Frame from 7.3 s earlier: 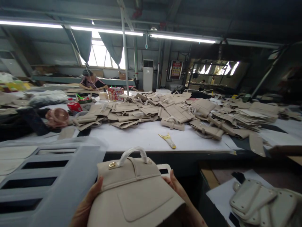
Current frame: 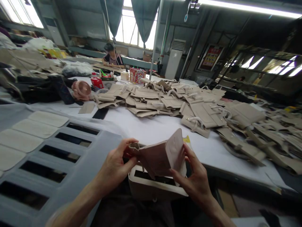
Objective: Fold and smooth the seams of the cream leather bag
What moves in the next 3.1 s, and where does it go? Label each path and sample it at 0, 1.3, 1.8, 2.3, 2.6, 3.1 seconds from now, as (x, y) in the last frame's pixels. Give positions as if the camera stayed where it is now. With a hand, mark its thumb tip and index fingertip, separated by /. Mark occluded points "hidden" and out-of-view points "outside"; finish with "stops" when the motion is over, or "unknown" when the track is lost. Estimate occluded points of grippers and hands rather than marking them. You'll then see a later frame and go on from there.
cream leather handbag: (156, 188) (147, 188) (150, 186) (151, 188) (154, 189) (159, 188)
bag lining insert with rounded cream base: (160, 156) (146, 176) (158, 176) (159, 176) (162, 179) (163, 179)
left hand: (136, 157)/(138, 143) (128, 166)/(137, 162) (128, 166)/(137, 163) (127, 168)/(135, 162) (126, 170)/(134, 164) (129, 167)/(136, 164)
right hand: (173, 167)/(185, 145) (158, 177)/(150, 172) (143, 175)/(138, 174) (142, 182)/(133, 176) (141, 180)/(132, 175) (142, 178)/(133, 173)

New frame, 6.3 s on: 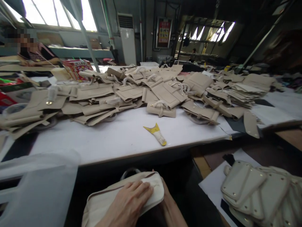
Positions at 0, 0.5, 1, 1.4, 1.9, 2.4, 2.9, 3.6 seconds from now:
cream leather handbag: (120, 201) (121, 199) (116, 203) (118, 200) (130, 200) (129, 202) (128, 202) (121, 203)
bag lining insert with rounded cream base: (123, 202) (121, 203) (116, 203) (123, 201) (132, 201) (131, 202) (129, 203) (122, 204)
left hand: (141, 202)/(156, 193) (146, 202)/(153, 198) (147, 206)/(160, 193) (146, 181)/(154, 177) (153, 173)/(157, 177) (150, 175)/(159, 178) (150, 177)/(158, 177) (120, 190)/(127, 179)

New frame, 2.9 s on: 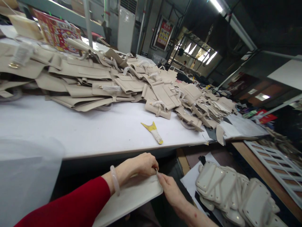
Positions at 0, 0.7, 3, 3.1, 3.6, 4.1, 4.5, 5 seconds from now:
cream leather handbag: (130, 199) (126, 199) (124, 193) (122, 197) (127, 200) (114, 203) (108, 208) (117, 210)
bag lining insert with rounded cream base: (131, 199) (128, 200) (126, 196) (125, 198) (128, 196) (117, 200) (110, 206) (117, 210)
left hand: (153, 173)/(158, 173) (126, 187)/(131, 175) (144, 184)/(150, 172) (145, 185)/(150, 172) (93, 175)/(92, 188) (79, 209)/(79, 199) outside/(54, 216) (96, 181)/(92, 188)
right hand: (157, 173)/(151, 180) (146, 175)/(140, 173) unknown

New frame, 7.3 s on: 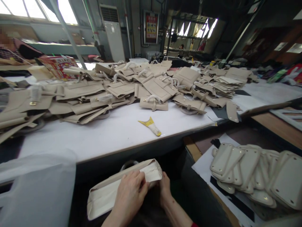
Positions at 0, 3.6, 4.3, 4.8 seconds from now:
cream leather handbag: (124, 189) (137, 175) (143, 177) (149, 170)
bag lining insert with rounded cream base: (123, 191) (141, 177) (145, 179) (150, 172)
left hand: (146, 182)/(144, 188) (150, 156)/(149, 168) (153, 162)/(153, 173) (153, 165)/(154, 168)

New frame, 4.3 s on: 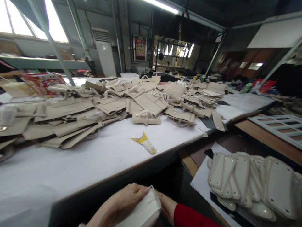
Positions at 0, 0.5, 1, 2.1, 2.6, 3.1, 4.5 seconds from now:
cream leather handbag: (139, 211) (145, 200) (131, 216) (134, 207) (131, 211) (132, 213) (126, 215)
bag lining insert with rounded cream base: (142, 213) (147, 202) (134, 219) (136, 210) (133, 215) (134, 216) (128, 217)
yellow scraper with taped handle: (145, 143) (144, 141) (170, 166) hidden (170, 215) outside hidden
left hand: (150, 189)/(150, 202) (149, 193)/(151, 195) (162, 171)/(167, 192) (165, 182)/(167, 200) (152, 209)/(166, 200) (155, 209)/(167, 196) (149, 180)/(151, 188)
right hand: (149, 185)/(139, 201) (146, 146)/(148, 144) (171, 170)/(166, 165) unknown

